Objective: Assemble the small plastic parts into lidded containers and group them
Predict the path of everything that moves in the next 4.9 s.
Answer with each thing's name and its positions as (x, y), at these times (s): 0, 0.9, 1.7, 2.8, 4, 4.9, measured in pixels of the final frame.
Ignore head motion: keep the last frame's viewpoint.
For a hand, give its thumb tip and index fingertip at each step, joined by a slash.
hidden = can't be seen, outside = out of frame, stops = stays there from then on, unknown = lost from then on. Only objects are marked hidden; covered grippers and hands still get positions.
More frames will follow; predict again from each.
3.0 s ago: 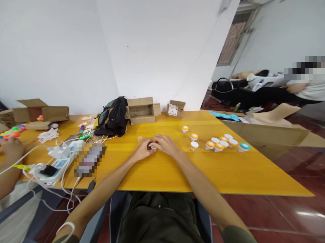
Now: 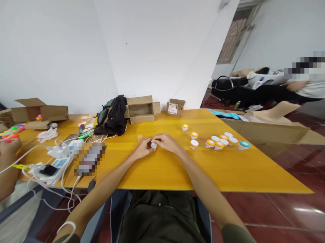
small container with white and orange lid: (153, 146) (153, 145) (149, 137) (149, 137) (150, 138) (150, 142)
left hand: (155, 148)/(154, 146) (155, 149)/(154, 146) (153, 140)/(150, 135) (152, 140)/(150, 135) (154, 142)/(150, 136) (155, 146)/(152, 140)
right hand: (152, 142)/(151, 144) (150, 143)/(152, 144) (152, 137)/(150, 137) (151, 135)/(150, 138) (154, 132)/(154, 137) (152, 142)/(151, 144)

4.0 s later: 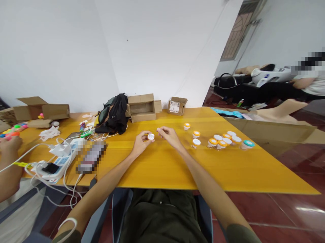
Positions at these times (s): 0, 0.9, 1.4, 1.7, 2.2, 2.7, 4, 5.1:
right hand: (155, 130)/(155, 135) (153, 140)/(152, 143) (150, 140)/(153, 143) (154, 132)/(154, 138) (151, 135)/(151, 135) (154, 129)/(150, 138) (150, 136)/(150, 138) (152, 136)/(155, 144)

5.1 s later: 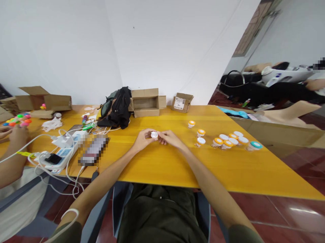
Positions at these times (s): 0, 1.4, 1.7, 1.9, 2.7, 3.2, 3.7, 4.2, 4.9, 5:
small container with white and orange lid: (154, 136) (159, 143) (158, 141) (156, 135) stops
left hand: (159, 140)/(157, 134) (163, 148)/(161, 143) (163, 146)/(161, 141) (160, 140)/(158, 134) stops
right hand: (155, 132)/(158, 140) (155, 142)/(159, 144) (157, 138)/(161, 142) (160, 132)/(159, 137) (160, 134)/(158, 135) (159, 135)/(158, 132) (159, 135)/(157, 133) (158, 137)/(158, 133) (160, 133)/(157, 138) (159, 134)/(157, 136)

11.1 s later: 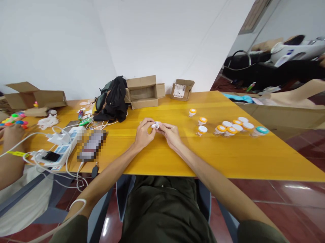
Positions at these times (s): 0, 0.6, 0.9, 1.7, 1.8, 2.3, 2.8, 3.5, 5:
right hand: (158, 124)/(156, 125) (158, 123)/(156, 125) (158, 123)/(156, 124) (157, 120)/(157, 130) (158, 119)/(158, 130) (158, 122)/(156, 130) (157, 120)/(158, 134) (156, 121)/(157, 131) (155, 122)/(157, 132)

